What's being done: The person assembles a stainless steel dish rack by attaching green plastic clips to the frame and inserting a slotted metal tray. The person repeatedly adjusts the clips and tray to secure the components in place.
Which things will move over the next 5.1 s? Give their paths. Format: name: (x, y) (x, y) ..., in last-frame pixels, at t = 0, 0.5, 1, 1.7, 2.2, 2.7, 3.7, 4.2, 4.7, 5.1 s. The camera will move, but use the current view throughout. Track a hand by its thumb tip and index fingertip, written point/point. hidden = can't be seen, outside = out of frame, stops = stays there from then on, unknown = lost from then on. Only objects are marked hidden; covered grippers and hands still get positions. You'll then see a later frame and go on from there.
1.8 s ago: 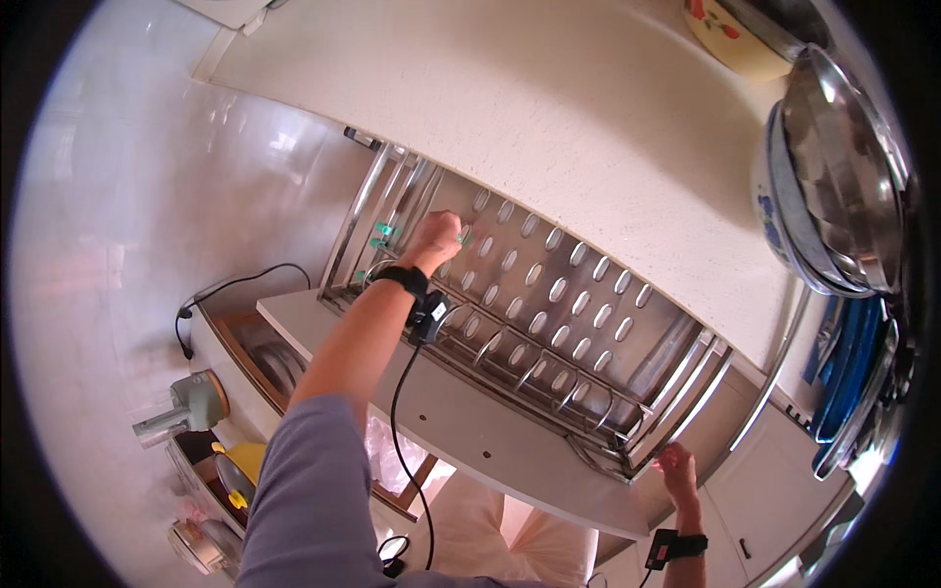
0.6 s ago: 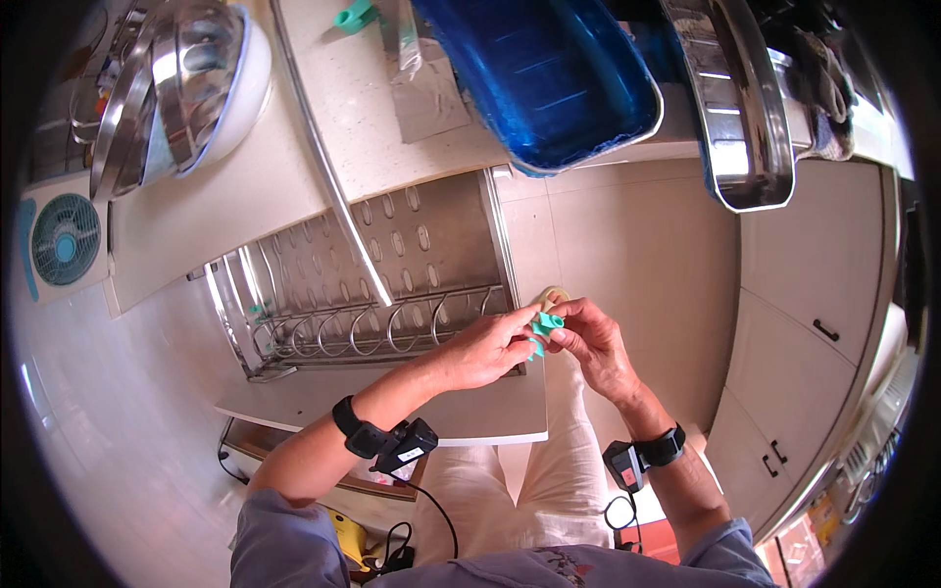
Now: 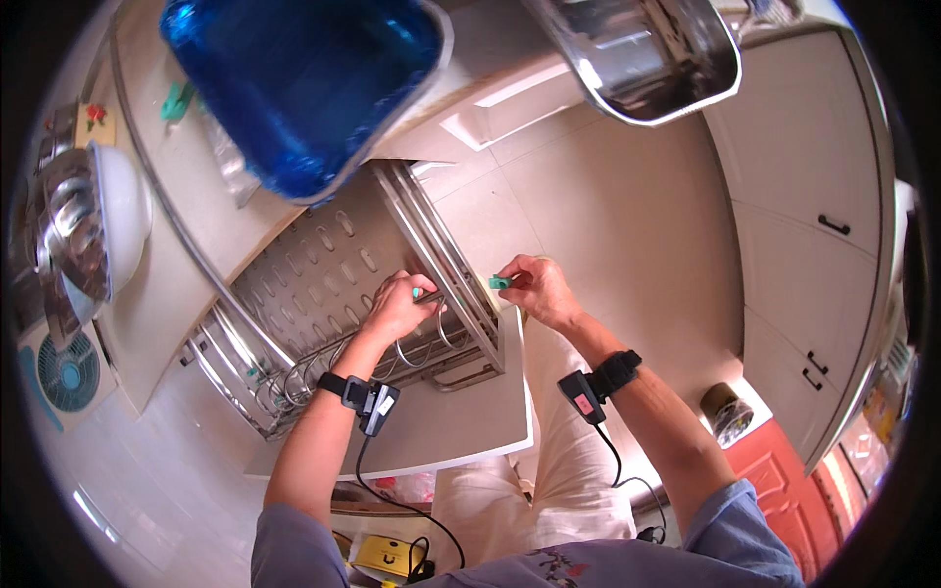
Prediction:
green plastic clip: (498, 282) (486, 285) (475, 279) (469, 279) (467, 272) stops
green plastic clip: (418, 294) (422, 294) (420, 293) (421, 296) (422, 289) (396, 281) (534, 293) (520, 303) (494, 311) (486, 307)
looped steel wire divider rack: (353, 357) (359, 359) (357, 357) (368, 353) (364, 355) (362, 353) (362, 353) (368, 351) stops
left hand: (440, 310)/(428, 293) (442, 301)/(437, 288) (440, 299)/(436, 287) (442, 304)/(442, 294) (433, 291)/(439, 281) (399, 289)/(406, 274) (394, 300)/(395, 284) (426, 304)/(419, 309) stops
right hand: (503, 292)/(504, 282) (491, 294)/(488, 286) (479, 287)/(476, 275) (469, 285)/(461, 277) (480, 269)/(471, 251) (485, 268)/(478, 262) (541, 295)/(531, 282) (529, 308)/(518, 294) (502, 314)/(498, 303) (494, 315)/(489, 307)

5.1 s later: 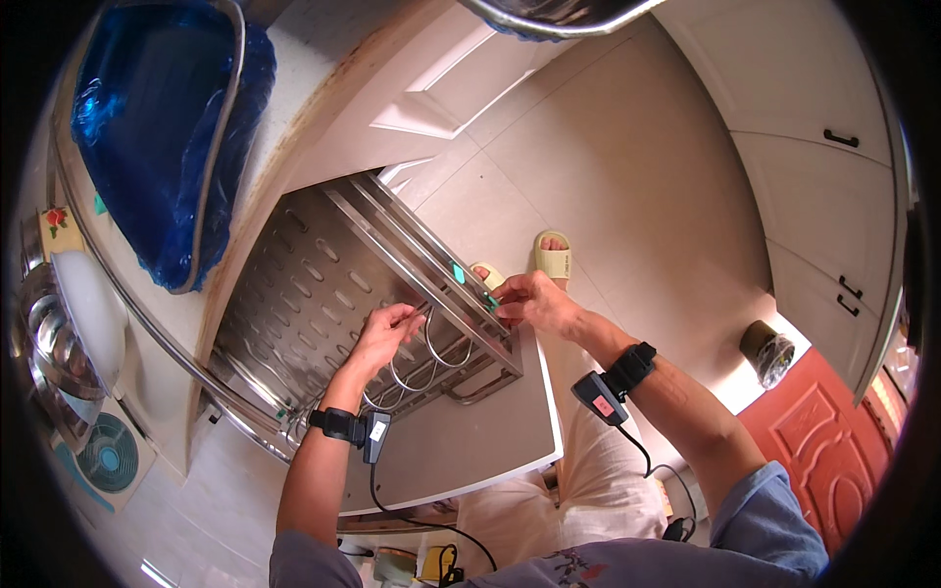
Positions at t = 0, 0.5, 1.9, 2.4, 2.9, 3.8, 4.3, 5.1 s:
green plastic clip: (491, 303) (494, 309) (501, 297) (511, 296) (510, 304) hidden hidden (520, 300)
looped steel wire divider rack: (382, 370) (383, 370) (356, 389) (352, 389) (356, 389) (363, 378) stops
left hand: (422, 316)/(421, 321) (419, 317)/(422, 318) (453, 294)/(442, 293) (452, 287)/(443, 287) (456, 289)/(447, 290) (466, 280)/(457, 283) (467, 283)/(452, 281) (461, 285)/(452, 288)
right hand: (500, 310)/(494, 302) (501, 311)/(494, 302) (520, 279)/(512, 284) (522, 271)/(519, 272) (517, 281)/(518, 276) (538, 260)/(539, 270) (536, 253)/(536, 273) (529, 277)/(530, 270)

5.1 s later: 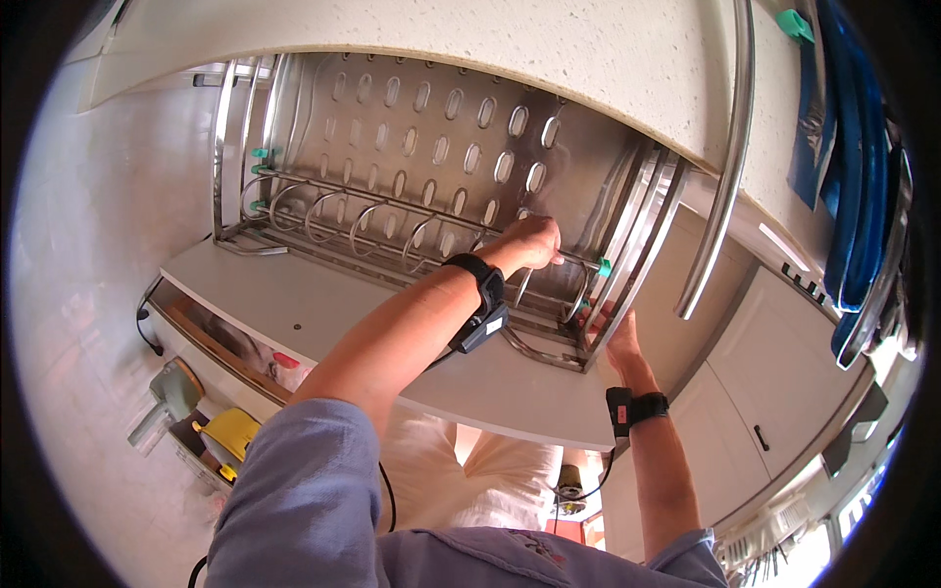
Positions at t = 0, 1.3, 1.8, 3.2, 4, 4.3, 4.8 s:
left hand: (561, 261)/(548, 254) (561, 263)/(550, 253) (559, 263)/(549, 252) (594, 274)/(589, 266) (599, 271)/(593, 262) (596, 269)/(597, 265) (602, 254)/(596, 262)
right hand: (595, 308)/(592, 302) (616, 302)/(589, 293) (614, 289)/(607, 273) (627, 275)/(630, 275) (647, 264)/(619, 264) (643, 267)/(625, 273) (649, 269)/(617, 259)

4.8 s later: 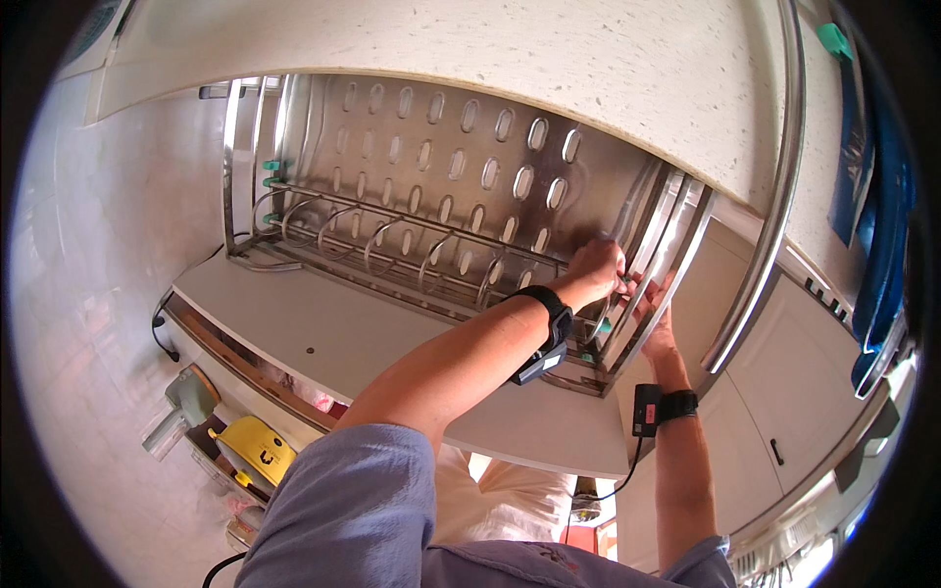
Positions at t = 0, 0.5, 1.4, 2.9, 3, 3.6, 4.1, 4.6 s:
long steel rod: (790, 169) (790, 169) (790, 169) (790, 169) outside hidden (565, 283) (335, 300)
left hand: (622, 268)/(616, 277) (618, 279)/(609, 275) (601, 280)/(587, 269) (427, 530)/(428, 491) (404, 507)/(397, 465) (315, 421)/(313, 363) (175, 531)/(222, 432) (335, 227)/(345, 241)
right hand: (670, 284)/(637, 272) (653, 284)/(658, 263) (609, 316)/(614, 304) (700, 298)/(709, 253) (677, 227)/(677, 209) (809, 370)/(775, 403) (684, 580)/outside (661, 438)/(679, 441)

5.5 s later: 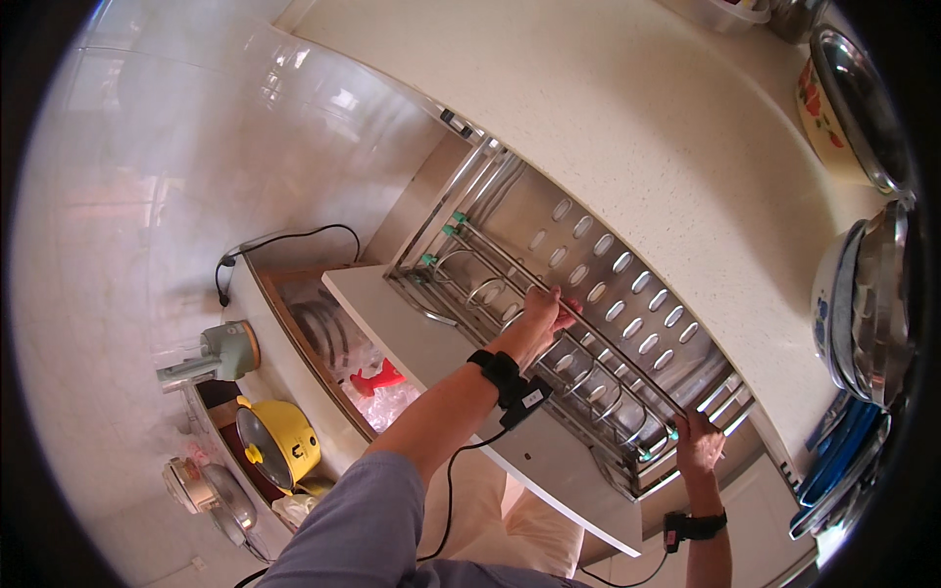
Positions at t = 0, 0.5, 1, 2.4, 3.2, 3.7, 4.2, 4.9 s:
green plastic clip: (860, 378) (860, 378) (860, 378) (860, 378) (860, 378) (801, 437) (738, 480) (697, 475)
long steel rod: (572, 313) (572, 310) (577, 302) (606, 326) (611, 341) (611, 342) (618, 344) (623, 340)
left hand: (557, 287)/(561, 293) (553, 282)/(555, 289) (557, 278)/(560, 284) (632, 363)/(628, 369) (633, 360)/(641, 366) (633, 357)/(639, 366) (636, 359)/(641, 366) (639, 348)/(646, 358)
right hand: (678, 418)/(688, 418) (676, 414)/(685, 413) (686, 401)/(694, 395) (659, 396)/(665, 388) (850, 398)/(858, 375) (841, 385)/(846, 359) (734, 481)/(749, 471) (692, 479)/(702, 471)

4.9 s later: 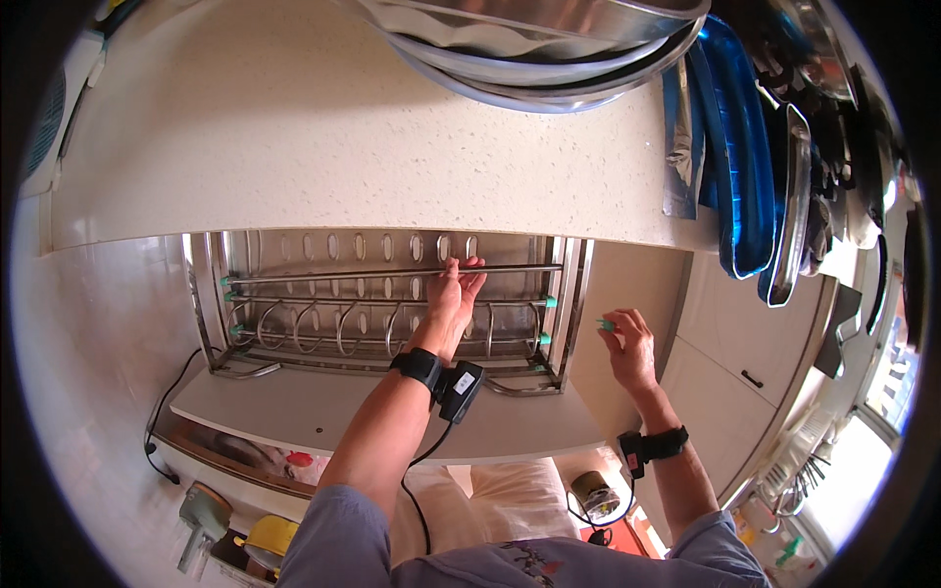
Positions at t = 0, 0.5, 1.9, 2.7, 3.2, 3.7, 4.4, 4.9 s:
green plastic clip: (604, 325) (571, 283) stops
right hand: (605, 330)/(608, 317) (581, 278)/(579, 275) (584, 272)/(577, 276) (584, 274)/(580, 282) (579, 275)/(576, 277) (582, 278)/(580, 280) (574, 276)/(574, 280) (588, 273)/(577, 283)

